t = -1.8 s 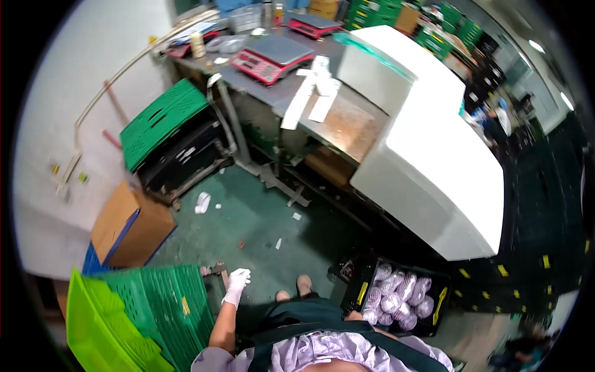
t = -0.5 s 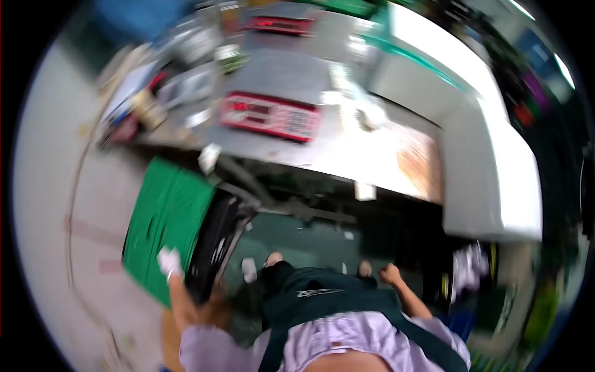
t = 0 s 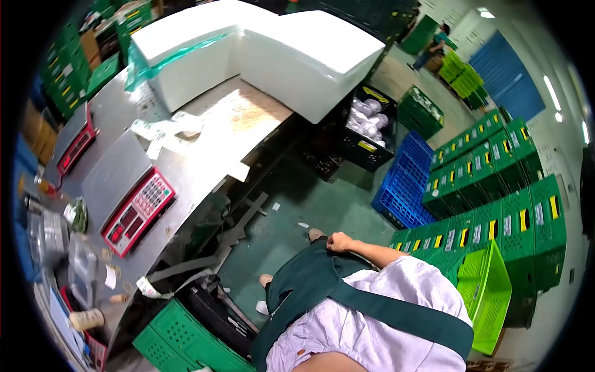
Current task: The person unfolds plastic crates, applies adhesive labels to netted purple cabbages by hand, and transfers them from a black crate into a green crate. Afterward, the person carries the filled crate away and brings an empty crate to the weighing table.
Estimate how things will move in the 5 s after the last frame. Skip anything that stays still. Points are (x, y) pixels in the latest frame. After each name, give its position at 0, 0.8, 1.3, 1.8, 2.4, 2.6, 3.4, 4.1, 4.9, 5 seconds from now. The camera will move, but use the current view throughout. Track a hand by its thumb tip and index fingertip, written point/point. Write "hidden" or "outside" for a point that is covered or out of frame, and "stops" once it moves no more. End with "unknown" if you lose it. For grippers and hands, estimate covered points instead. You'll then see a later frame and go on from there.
green folding plastic crate: (181, 344) (197, 295) (328, 178) (422, 172) (434, 153) (439, 159) (415, 173) (403, 181) (427, 164) (422, 171)
left hand: (199, 361)/outside (219, 297)/(200, 298) (335, 189)/(319, 197) (424, 157)/(421, 156) (438, 164)/(442, 164) (440, 166)/(444, 166) (399, 180)/(399, 180) (397, 179)/(397, 177) (418, 150)/(414, 148) (416, 150)/(413, 151)
right hand: (328, 247)/(327, 246) (343, 256)/(341, 256) (381, 225)/(379, 225) (447, 220)/(446, 220) (453, 172)/(452, 176) (449, 168)/(450, 170) (428, 189)/(428, 189) (396, 195)/(398, 201) (424, 202)/(426, 206) (421, 200)/(422, 202)

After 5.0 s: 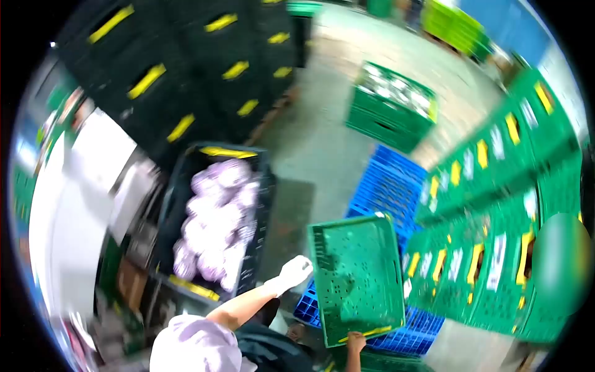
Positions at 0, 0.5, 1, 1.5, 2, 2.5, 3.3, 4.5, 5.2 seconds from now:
green folding plastic crate: (358, 279) (329, 289) (355, 270) stops
long strip of adhesive labels: (75, 319) (75, 319) (75, 319) (73, 317) (70, 328) (93, 340) (144, 360) (161, 265) (180, 246)
left hand: (311, 267)/(309, 264) (179, 356)/(181, 355) (97, 347)/(100, 348) (77, 322)/(76, 325) (81, 345)/(80, 342) (94, 351)/(97, 348) outside (158, 267)/(166, 252) (178, 234)/(184, 228)
right hand: (348, 333)/(353, 333) (329, 342)/(329, 342) (307, 316)/(321, 311) (155, 345)/(158, 346) (91, 332)/(101, 337) outside (146, 359)/(145, 357) (159, 247)/(161, 240) (185, 221)/(189, 221)

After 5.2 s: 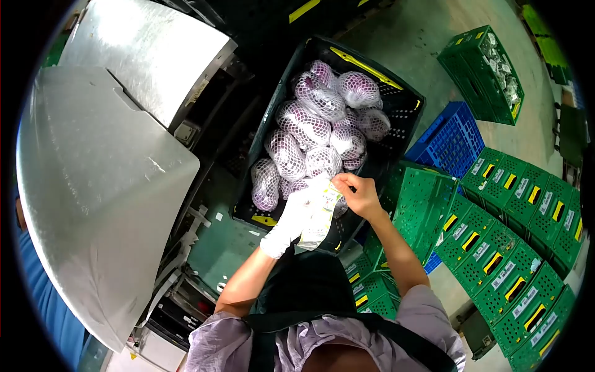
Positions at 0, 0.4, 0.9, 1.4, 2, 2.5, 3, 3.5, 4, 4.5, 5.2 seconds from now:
long strip of adhesive labels: (318, 212) (308, 212) (289, 213) (297, 215) (327, 138) (394, 177) (360, 235) (370, 232) (332, 203) (296, 204) (301, 205)
netted purple cabbage pack: (358, 89) (358, 89) (358, 89) (353, 87) (365, 95) (407, 186) (411, 207) (404, 207) stops
white printed adhesive label: hidden hidden (363, 86) (358, 84) (361, 99) hidden hidden hidden hidden hidden hidden
white printed adhesive label: hidden hidden hidden hidden hidden hidden hidden hidden (343, 186) (309, 89) (318, 92)
left hand: (324, 202)/(329, 190) (314, 195)/(318, 186) (286, 211)/(290, 201) (292, 213)/(293, 206) (348, 83)/(354, 85) (390, 171)/(392, 160) (357, 259)/(359, 254) (370, 230)/(371, 229) (333, 195)/(332, 193) (297, 211)/(297, 199) (298, 210)/(299, 202)
right hand: (336, 184)/(336, 179) (328, 184)/(327, 180) (361, 102)/(358, 95) (353, 86)/(358, 78) (364, 93)/(377, 89) (416, 208)/(408, 184) (415, 220)/(412, 212) (422, 195)/(419, 192) (355, 184)/(357, 181) (309, 86)/(319, 84) (312, 104)/(327, 80)

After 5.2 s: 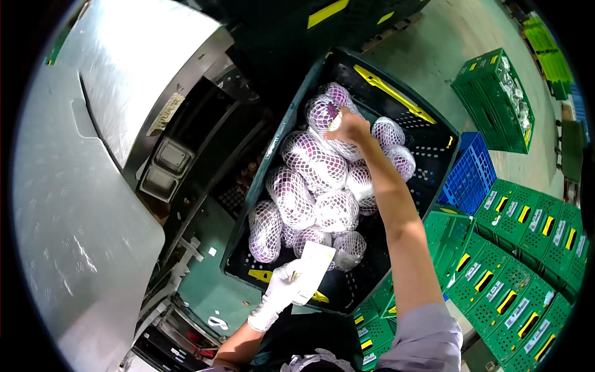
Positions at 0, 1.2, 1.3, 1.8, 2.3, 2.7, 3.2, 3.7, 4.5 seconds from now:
long strip of adhesive labels: (312, 270) (390, 290) (393, 289) (322, 311) (302, 307) (303, 307) (329, 310) (368, 306) (308, 321)
netted purple cabbage pack: (335, 127) (418, 272) (412, 287) stops
netted purple cabbage pack: (314, 161) (314, 161) (314, 161) (314, 161) (307, 163) (311, 161) (407, 191) (428, 251) (432, 229)
white printed adhesive label: hidden hidden hidden (368, 200) (310, 164) (314, 157) hidden hidden hidden
left hand: (309, 276)/(311, 265) (388, 282)/(388, 280) (390, 281)/(389, 279) (323, 306)/(323, 297) (294, 309)/(297, 300) (298, 308)/(299, 295) (329, 301)/(333, 289) (359, 303)/(359, 299) (306, 317)/(305, 311)
right hand: (328, 137)/(346, 108) (422, 265)/(428, 270) (429, 261)/(427, 253) (379, 195)/(381, 195) (300, 157)/(318, 127) (309, 170)/(321, 139) (404, 216)/(416, 192) (434, 251)/(441, 254) (337, 224)/(342, 215)

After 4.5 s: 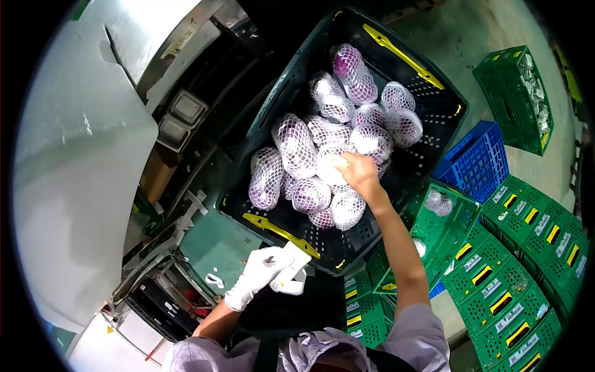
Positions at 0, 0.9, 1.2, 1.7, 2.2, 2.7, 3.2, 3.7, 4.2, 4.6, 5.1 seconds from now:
long strip of adhesive labels: (291, 268) (284, 260) (305, 267) (337, 269) (331, 281) (306, 252) (299, 240) (313, 261) (303, 240) (300, 187) (358, 296)
netted purple cabbage pack: (335, 166) (341, 205) (392, 247) (413, 237) hidden hidden hidden hidden hidden hidden hidden
netted purple cabbage pack: (372, 143) (372, 143) (372, 143) (372, 143) (372, 143) (372, 143) (363, 141) (351, 137) (330, 124) (328, 126) (435, 249)
white printed adhesive label: (333, 167) (343, 207) hidden hidden hidden hidden hidden hidden hidden hidden hidden
white printed adhesive label: hidden hidden hidden hidden hidden (344, 175) (353, 140) (347, 130) hidden hidden hidden
left hand: (290, 262)/(290, 256) (277, 261)/(280, 254) (304, 260)/(308, 247) (330, 260)/(325, 261) (327, 264)/(327, 259) (305, 255)/(305, 246) (294, 248)/(296, 239) (307, 247)/(314, 232) (294, 210)/(298, 205) (316, 136)/(320, 127) (372, 289)/(376, 285)
right hand: (334, 169)/(340, 162) (325, 205)/(328, 185) (409, 250)/(402, 221) (426, 231)/(438, 233) (381, 208)/(380, 207) (360, 168)/(363, 167) (345, 141)/(359, 124) (367, 139)/(380, 126) (320, 125)/(345, 105) (339, 129)/(348, 124) (447, 247)/(445, 226)

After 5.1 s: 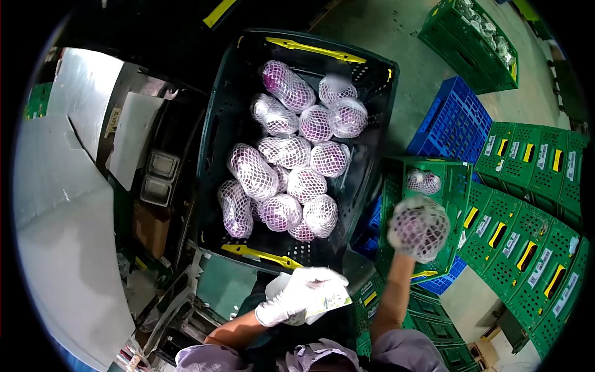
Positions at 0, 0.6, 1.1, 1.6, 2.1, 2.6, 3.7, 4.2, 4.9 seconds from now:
long strip of adhesive labels: (324, 299) (322, 304) (266, 276) (218, 275) (231, 275) (277, 289) (291, 270) (270, 254) (280, 266)
netted purple cabbage pack: (418, 228) (405, 206) (405, 206) (405, 206) (405, 206) hidden hidden hidden hidden
netted purple cabbage pack: (253, 171) (253, 171) (253, 171) (253, 171) (249, 171) (409, 220) hidden (397, 235) (397, 235)
netted purple cabbage pack: (347, 117) (347, 117) (347, 117) (347, 117) (347, 117) (347, 117) (347, 117) (344, 118) (332, 141)
white printed adhesive label: hidden hidden (270, 257) (250, 176) hidden hidden hidden hidden hidden
white printed adhesive label: hidden hidden hidden hidden hidden hidden (327, 153) (329, 141) (330, 126)
left hand: (337, 289)/(342, 284) (324, 297)/(328, 291) (262, 278)/(260, 275) (208, 285)/(213, 282) (224, 285)/(228, 280) (279, 299)/(284, 282) (292, 263)/(290, 260) (262, 263)/(262, 259) (272, 269)/(274, 261)
right hand: (430, 221)/(422, 199) (412, 213)/(411, 213) (278, 255)/(280, 256) (254, 165)/(269, 158) (240, 178)/(262, 148) (410, 229)/(416, 213) (338, 147)/(347, 148) (327, 121)/(330, 88) (324, 143)/(333, 114)

